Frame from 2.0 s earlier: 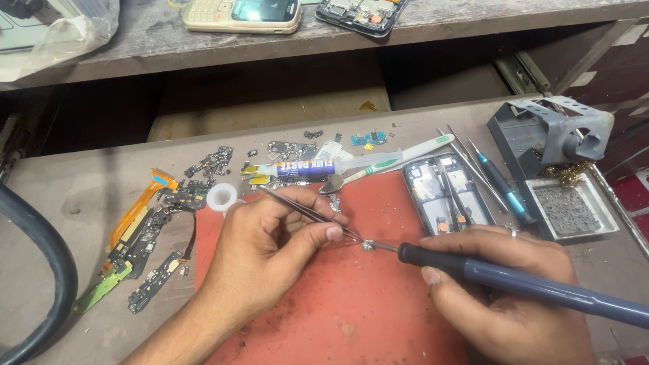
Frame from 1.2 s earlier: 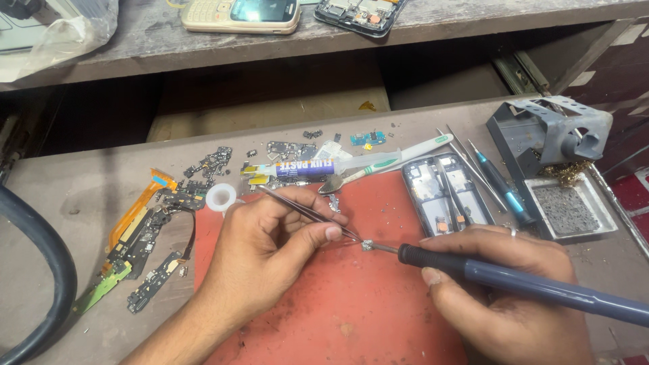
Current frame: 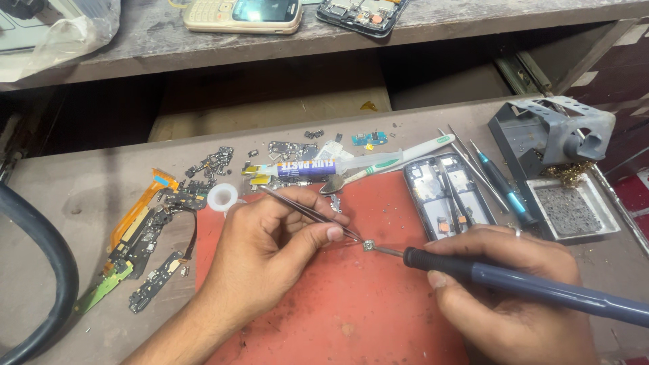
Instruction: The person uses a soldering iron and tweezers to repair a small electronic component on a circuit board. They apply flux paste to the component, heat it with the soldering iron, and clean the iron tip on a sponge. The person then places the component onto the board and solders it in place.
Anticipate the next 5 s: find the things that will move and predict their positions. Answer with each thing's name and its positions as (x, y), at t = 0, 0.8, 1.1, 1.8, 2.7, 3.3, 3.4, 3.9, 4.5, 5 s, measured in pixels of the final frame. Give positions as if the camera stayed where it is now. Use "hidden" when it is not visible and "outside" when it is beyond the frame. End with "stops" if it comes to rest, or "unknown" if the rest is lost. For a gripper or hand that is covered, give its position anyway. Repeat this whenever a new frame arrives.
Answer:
blue soldering iron: (507, 281) (509, 281) (511, 283) (505, 279) (497, 278) (498, 281) (496, 279) (493, 280) stops

